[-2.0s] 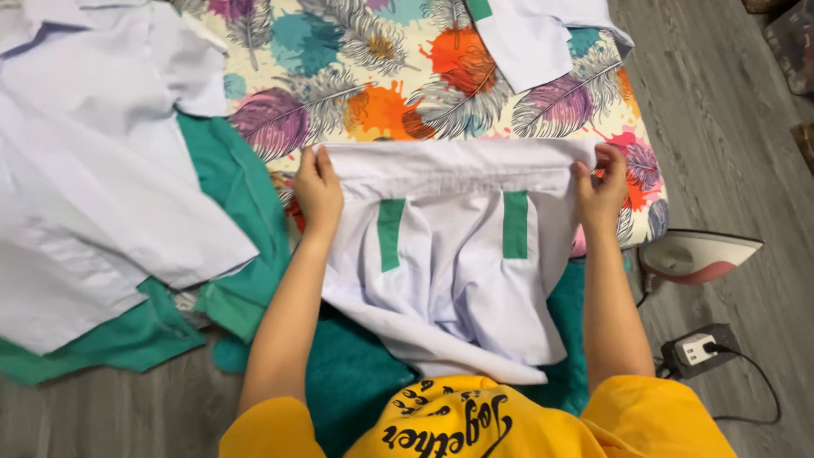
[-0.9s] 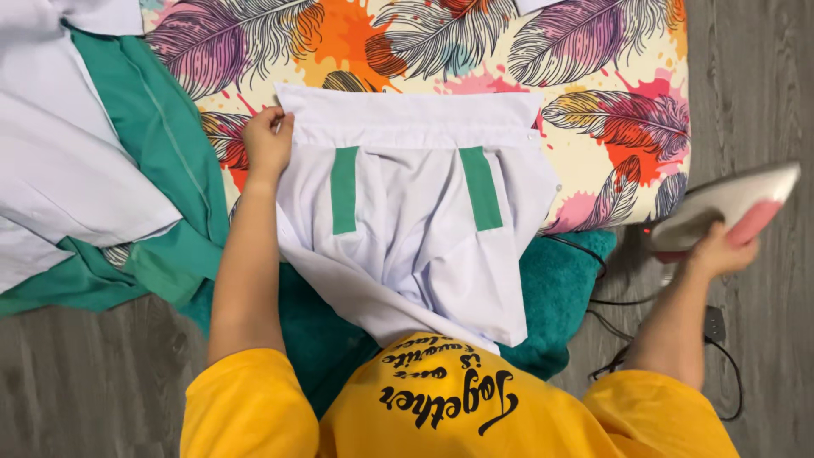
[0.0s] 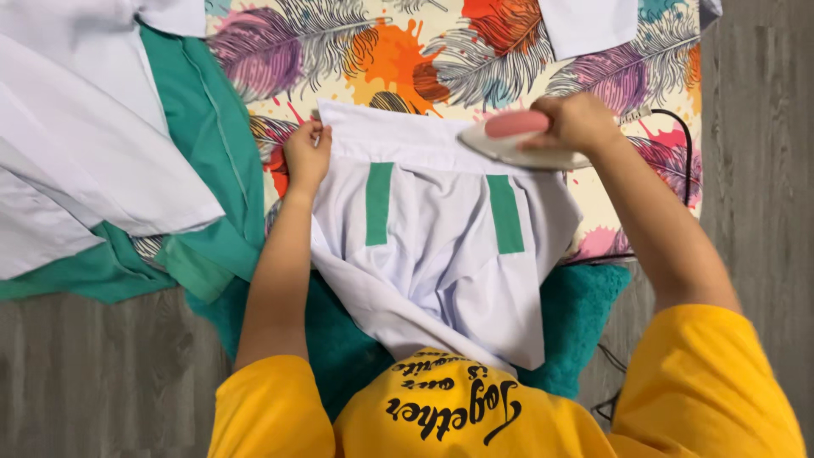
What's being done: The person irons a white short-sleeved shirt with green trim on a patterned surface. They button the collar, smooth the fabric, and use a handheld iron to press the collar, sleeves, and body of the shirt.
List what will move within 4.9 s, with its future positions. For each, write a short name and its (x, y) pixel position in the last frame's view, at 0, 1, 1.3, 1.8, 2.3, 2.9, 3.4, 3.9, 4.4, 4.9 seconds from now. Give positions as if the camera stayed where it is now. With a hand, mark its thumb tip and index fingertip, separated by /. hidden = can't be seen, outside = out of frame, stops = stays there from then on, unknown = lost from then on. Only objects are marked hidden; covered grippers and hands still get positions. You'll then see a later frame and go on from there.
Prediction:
pink and white iron: (524, 140) (408, 147) (384, 141) (385, 130) (377, 117) (452, 141) (461, 138) (545, 148) (537, 141) (401, 151)
left hand: (330, 128)/(324, 129) (322, 135)/(316, 132) (312, 152)/(303, 137) (318, 155)/(306, 137) (321, 156)/(306, 137) (329, 129)/(327, 120) (366, 133)/(351, 101) (366, 131)/(352, 96) (370, 127)/(352, 91) (307, 104)/(310, 96)
right hand: (520, 152)/(535, 119) (404, 160)/(418, 124) (383, 154)/(389, 114) (382, 140)/(400, 104) (369, 126)/(390, 93) (442, 148)/(456, 108) (456, 150)/(475, 118) (536, 160)/(558, 129) (526, 153)/(544, 124) (381, 161)/(396, 129)

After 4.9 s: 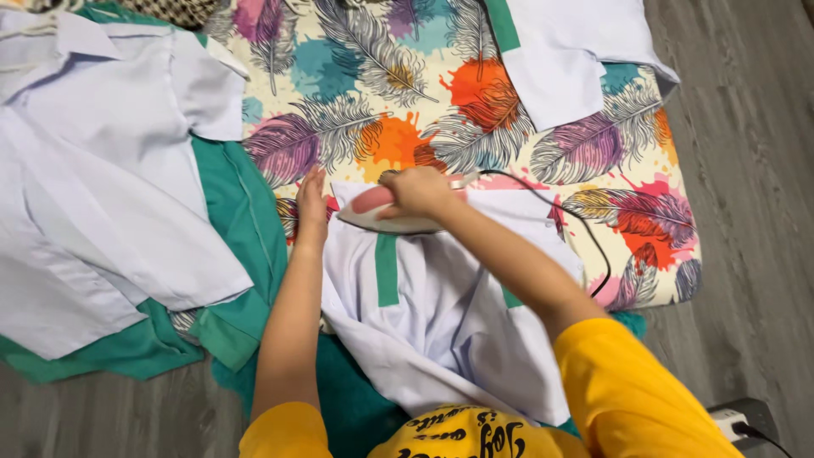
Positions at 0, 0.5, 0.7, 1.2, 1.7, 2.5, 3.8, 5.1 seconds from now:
white shirt with green trim and badge: (443, 295) (443, 295) (443, 295) (443, 295) (443, 295) (449, 266) (515, 245) (463, 245)
pink and white iron: (397, 210) (445, 198) (385, 195) (499, 187) (556, 183) (762, 275) (729, 312) (729, 312)
left hand: (313, 175)/(316, 167) (268, 165)/(268, 150) (285, 163)/(277, 142) (394, 175)/(389, 149) (410, 177)/(394, 148) (450, 181)/(433, 179) (424, 44)/(444, 29) (321, 179)/(321, 169)
right hand: (381, 220)/(393, 190) (435, 209)/(449, 179) (376, 206)/(392, 175) (484, 188)/(510, 163) (545, 175)/(580, 161) (768, 271)/(793, 293) (596, 278)/(608, 271) (524, 202)/(536, 195)

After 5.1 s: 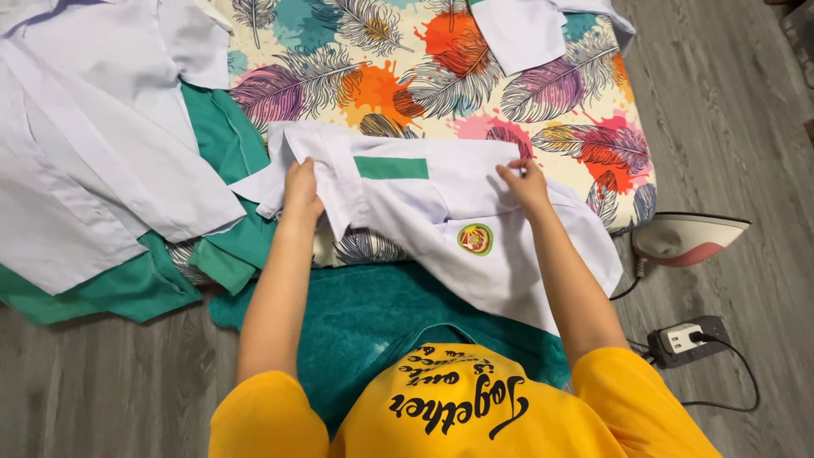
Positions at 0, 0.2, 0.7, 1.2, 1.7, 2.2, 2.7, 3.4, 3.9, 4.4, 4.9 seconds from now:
white shirt with green trim and badge: (445, 210) (444, 208) (458, 202) (425, 228) (102, 453) (378, 228) (387, 222) (381, 219) (374, 210) (374, 210) (371, 217)
left hand: (312, 157)/(312, 151) (322, 163)/(276, 143) (339, 158)/(321, 131) (169, 117)/(145, 107) (84, 190)/(96, 184) (333, 36)/(316, 41) (384, 92)/(367, 88) (435, 148)/(424, 115) (452, 157)/(456, 134) (453, 179)/(451, 164) (468, 194)/(455, 193)
right hand: (499, 170)/(510, 165) (496, 161)/(506, 139) (561, 108)/(569, 82) (669, 111)/(685, 111) outside (556, 175)/(559, 165) (530, 168)/(541, 171) (526, 182)/(538, 179) (452, 156)/(459, 132) (513, 190)/(541, 169) (517, 206)/(530, 179)

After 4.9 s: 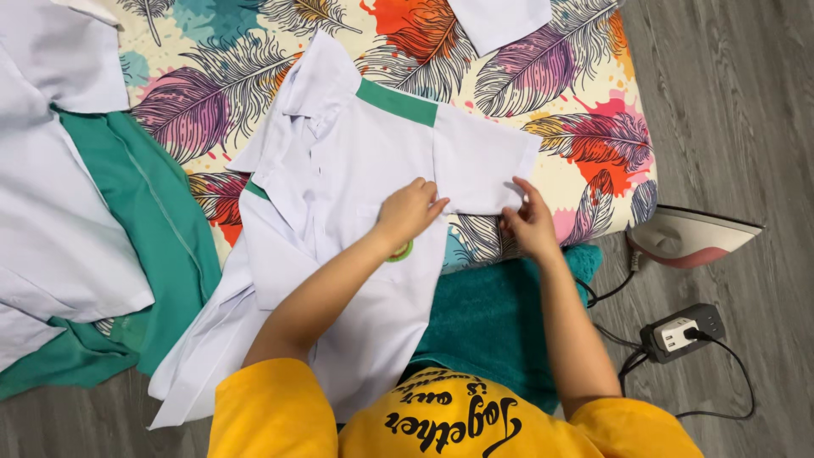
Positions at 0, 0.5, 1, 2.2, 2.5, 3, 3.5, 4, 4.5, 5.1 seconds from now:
white shirt with green trim and badge: (337, 229) (341, 220) (341, 220) (352, 228) (353, 231) (344, 234) (355, 230) (355, 234) (354, 238) (350, 241)
pink and white iron: (689, 238) (689, 238) (689, 238) (637, 159) (456, 191) (462, 195) (474, 183) (527, 169) (449, 151) (398, 165)
left hand: (446, 204)/(431, 202) (437, 173)/(435, 166) (433, 133)/(431, 103) (337, 115)/(286, 111) (339, 115)/(294, 110) (324, 103)/(327, 84) (366, 138)/(339, 114) (345, 122)/(293, 107) (328, 128)/(290, 103) (325, 130)/(291, 104)
right hand: (502, 212)/(517, 177) (473, 182)/(481, 146) (454, 169)/(469, 131) (652, 190)/(667, 174) (460, 170)/(479, 141) (461, 167)/(476, 144) (475, 152)/(491, 129) (523, 150)/(553, 126) (434, 138)/(463, 124) (398, 166)/(420, 144)

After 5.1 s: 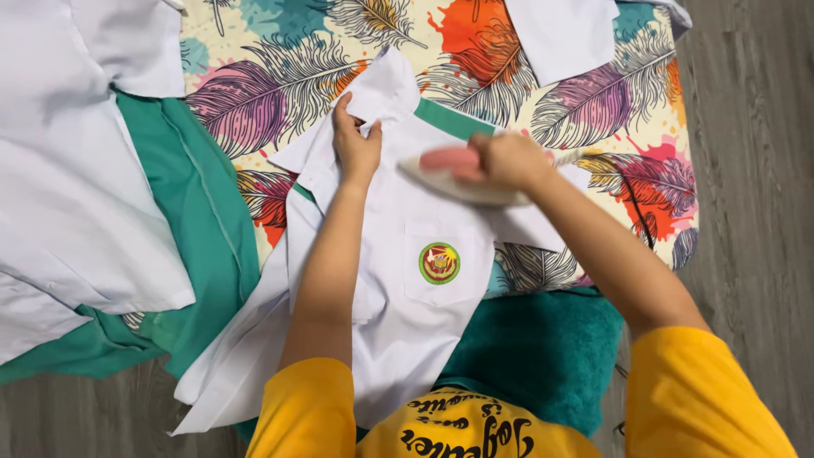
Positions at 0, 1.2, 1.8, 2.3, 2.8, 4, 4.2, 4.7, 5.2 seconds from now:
pink and white iron: (460, 174) (422, 188) (461, 157) (450, 164) (472, 184) (527, 200) (579, 212) (526, 222) (528, 198)
left hand: (378, 126)/(348, 95) (373, 124)/(352, 103) (374, 124)/(353, 102) (374, 124)/(355, 103) (373, 122)/(355, 102) (463, 171)/(442, 136) stops
right hand: (458, 175)/(480, 155) (419, 197)/(435, 170) (451, 143)/(481, 132) (448, 165)/(473, 144) (472, 177)/(496, 158) (527, 172)/(549, 151) (576, 186)/(602, 168) (528, 195)/(550, 169) (524, 175)/(548, 155)

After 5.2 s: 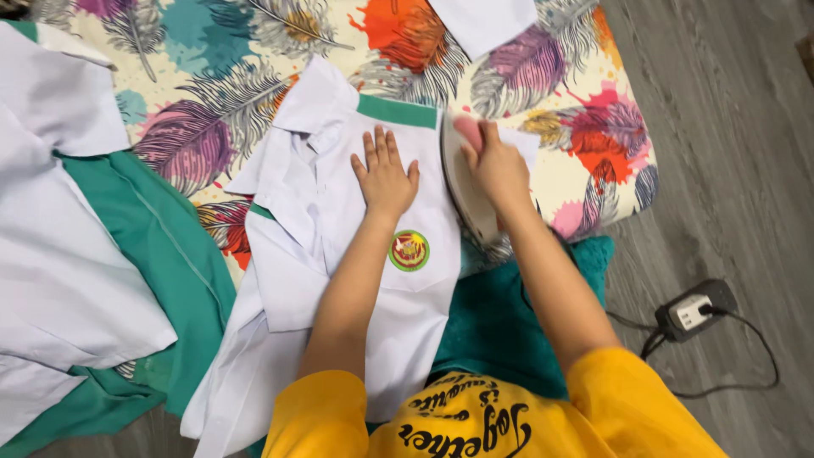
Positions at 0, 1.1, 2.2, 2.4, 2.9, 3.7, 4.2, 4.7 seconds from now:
white shirt with green trim and badge: (343, 239) (343, 239) (355, 244) (367, 263) (355, 257) (354, 100) (364, 111) (364, 108)
pink and white iron: (471, 174) (719, 205) (672, 223) stops
left hand: (415, 166)/(386, 134) (441, 144)/(428, 109) (420, 117)/(416, 113) (434, 145)/(429, 141) (264, 114)/(271, 101) (291, 223)/(294, 210) (310, 241)/(303, 230) (417, 190)/(415, 161)
right hand: (465, 153)/(483, 129) (716, 200)/(746, 210) (564, 186)/(612, 161) (510, 165)/(521, 136) (569, 107)/(587, 85) (536, 153)/(526, 145) (520, 205)/(512, 191) (529, 126)/(539, 126)

